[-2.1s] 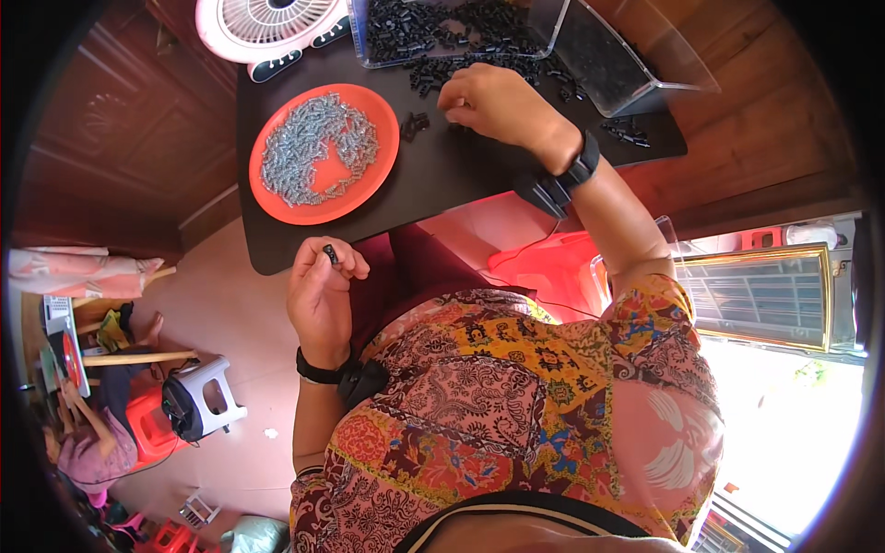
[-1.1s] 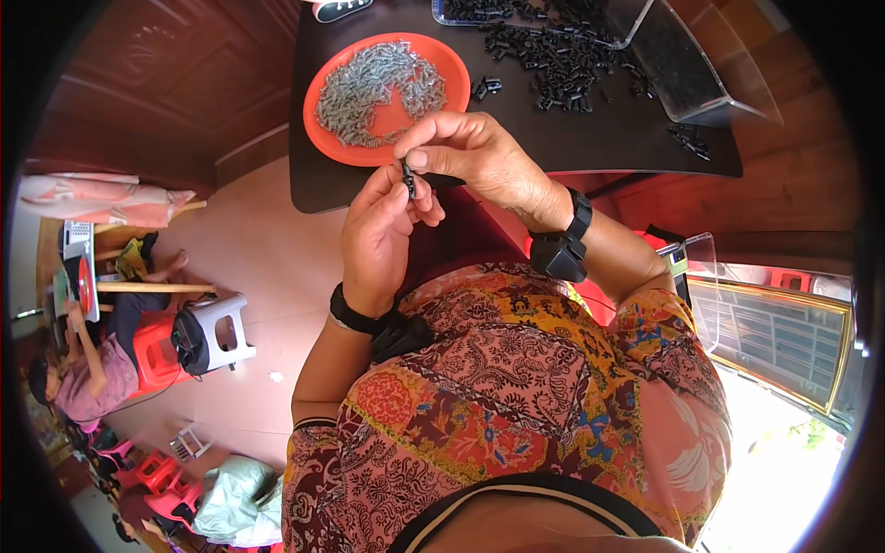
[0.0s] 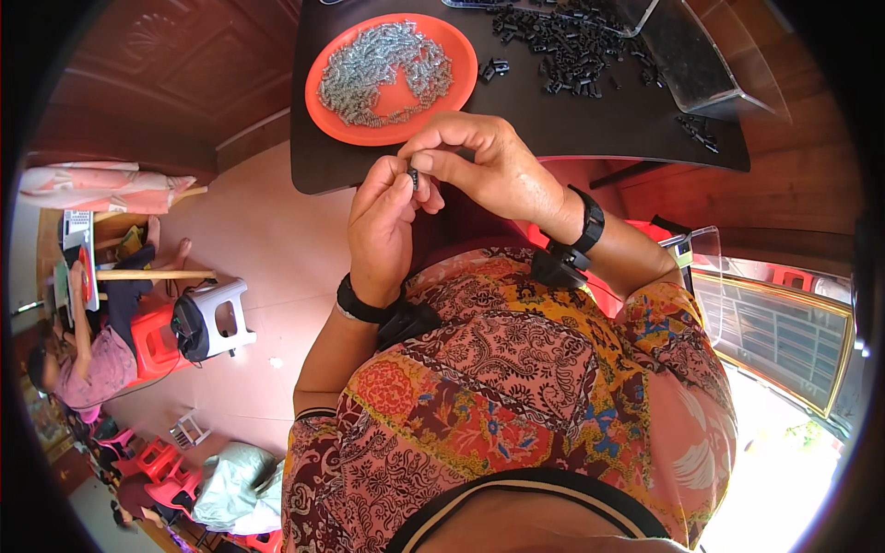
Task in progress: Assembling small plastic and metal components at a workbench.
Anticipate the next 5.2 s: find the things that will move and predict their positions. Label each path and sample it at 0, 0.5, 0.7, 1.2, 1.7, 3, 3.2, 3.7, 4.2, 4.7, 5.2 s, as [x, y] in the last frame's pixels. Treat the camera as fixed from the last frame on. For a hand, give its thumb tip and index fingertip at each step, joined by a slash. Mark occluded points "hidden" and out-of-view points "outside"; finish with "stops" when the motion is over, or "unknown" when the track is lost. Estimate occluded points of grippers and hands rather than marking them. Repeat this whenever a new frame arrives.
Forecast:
left hand: [399, 175]/[419, 178] [393, 163]/[411, 161] [392, 168]/[407, 163] [391, 177]/[402, 184] [378, 174]/[400, 173] [279, 188]/[302, 181] [246, 162]/[263, 152] [260, 126]/[274, 118] [271, 114]/[284, 108] [271, 111]/[284, 104] [279, 107]/[288, 102]
right hand: [418, 172]/[409, 164] [419, 184]/[405, 144] [417, 181]/[404, 146] [413, 195]/[403, 164] outside [550, 74]/[549, 70] stops

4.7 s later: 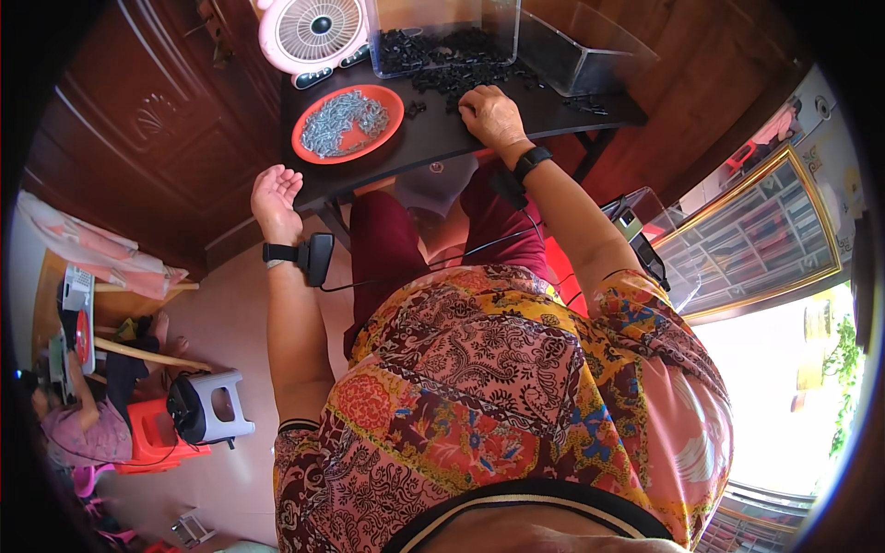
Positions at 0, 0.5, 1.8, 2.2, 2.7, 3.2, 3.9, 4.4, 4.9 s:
left hand: [268, 169]/[278, 166] [275, 165]/[281, 163] [272, 170]/[280, 167] [276, 168]/[281, 166] [276, 167]/[283, 165] [275, 168]/[281, 166] [271, 169]/[276, 167] [250, 172]/[260, 171] [246, 169]/[256, 168]
right hand: [464, 108]/[464, 106] [465, 107]/[465, 105] [462, 107]/[464, 104] [462, 107]/[464, 104] [461, 107]/[463, 105] [459, 108]/[461, 105] [458, 108]/[459, 104] [449, 107]/[454, 105] [446, 106]/[446, 99]

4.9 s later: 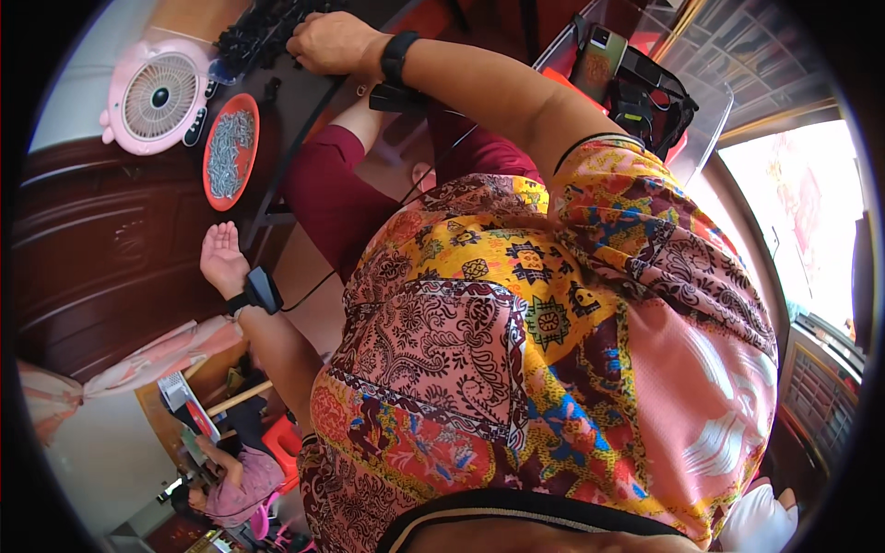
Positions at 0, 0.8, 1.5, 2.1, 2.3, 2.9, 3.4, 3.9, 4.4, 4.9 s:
left hand: [205, 234]/[213, 225] [191, 255]/[198, 246] [188, 273]/[195, 266] [192, 263]/[198, 255] [195, 266]/[201, 258] [197, 239]/[205, 224] [216, 211]/[226, 202] [204, 238]/[217, 222] [191, 268]/[202, 261] [208, 248]/[214, 245]
right hand: [301, 59]/[298, 51] outside outside outside outside outside outside outside outside [325, 36]/[329, 32]

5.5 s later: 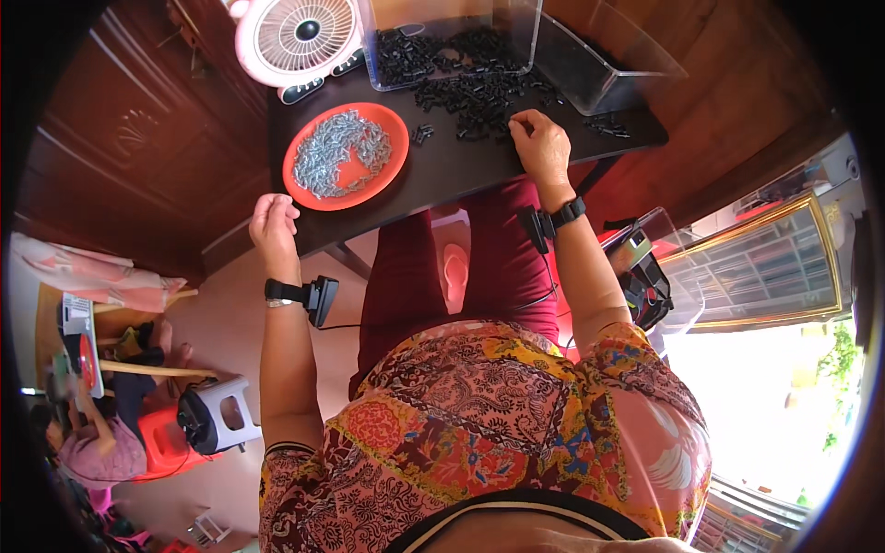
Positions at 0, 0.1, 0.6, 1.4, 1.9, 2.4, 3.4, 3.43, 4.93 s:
small black plastic clip piece: hidden hidden hidden hidden hidden hidden [345, 173] [344, 175] [313, 193]
left hand: [279, 196]/[288, 200] [280, 193]/[289, 197] [275, 206]/[286, 208] [271, 222]/[283, 222] [269, 224]/[281, 223] [266, 224]/[279, 225] [332, 178]/[346, 178] [334, 178]/[347, 178] [300, 196]/[321, 198]
right hand: [514, 124]/[517, 123] [516, 122]/[519, 119] [523, 128]/[522, 120] [467, 139]/[463, 130] [465, 118]/[464, 112] [424, 134]/[414, 127] [357, 166]/[343, 157] [356, 168]/[342, 159] [358, 163]/[350, 154]

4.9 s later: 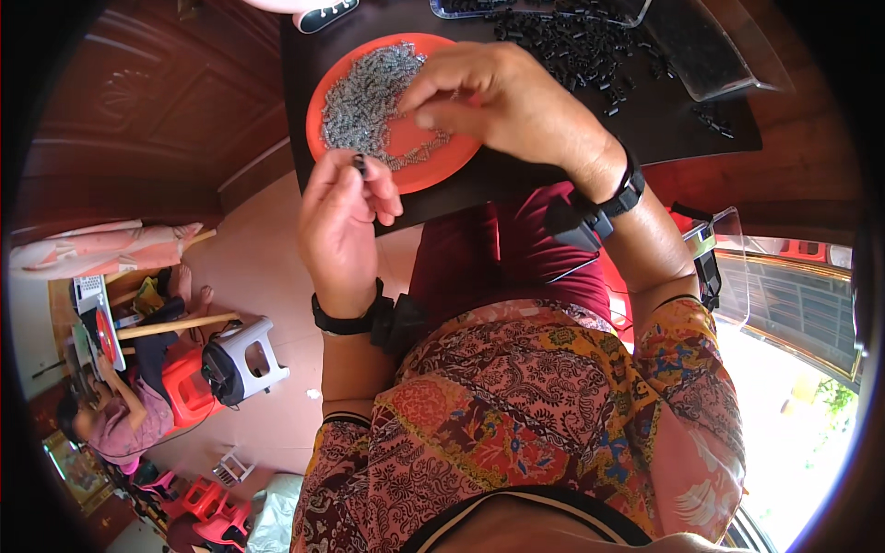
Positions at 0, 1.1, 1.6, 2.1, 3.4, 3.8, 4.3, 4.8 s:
small black plastic clip piece: [359, 165] [349, 164] [376, 140] [408, 144] [376, 136] [376, 116] [409, 141] [409, 154]
small silver metal spring: hidden hidden [393, 108] hidden [385, 128] [387, 110] [420, 138] [421, 155]
left hand: [342, 170]/[372, 170] [330, 171]/[360, 172] [366, 148]/[375, 126] [399, 151]/[398, 150] [363, 143]/[383, 144] [362, 122]/[379, 128] [400, 143]/[403, 149] [400, 152]/[407, 166]
right hand: [426, 125]/[414, 111] [410, 108]/[399, 101] [393, 99]/[377, 93] [391, 128]/[382, 124] [398, 130]/[385, 117] [402, 114]/[393, 101] [431, 133]/[419, 122] [435, 147]/[420, 135]

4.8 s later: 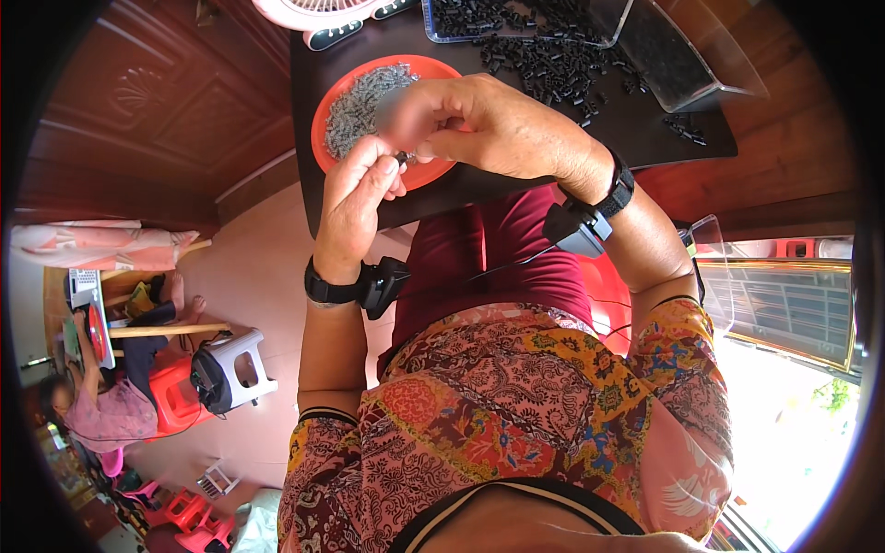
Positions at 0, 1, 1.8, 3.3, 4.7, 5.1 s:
small black plastic clip piece: [401, 158] [427, 189] [444, 204] [457, 215] [431, 194] [442, 197]
small black plastic clip piece: hidden hidden hidden hidden [445, 187] [455, 158]
left hand: [393, 155]/[398, 169] [408, 182]/[432, 181] [432, 198]/[449, 208] [445, 211]/[462, 218] [414, 189]/[436, 195] [424, 190]/[448, 198]
right hand: [423, 151]/[411, 140] [439, 205]/[433, 180] [559, 114]/[555, 104] [541, 86]/[537, 78] [454, 191]/[448, 182] [466, 160]/[447, 151]

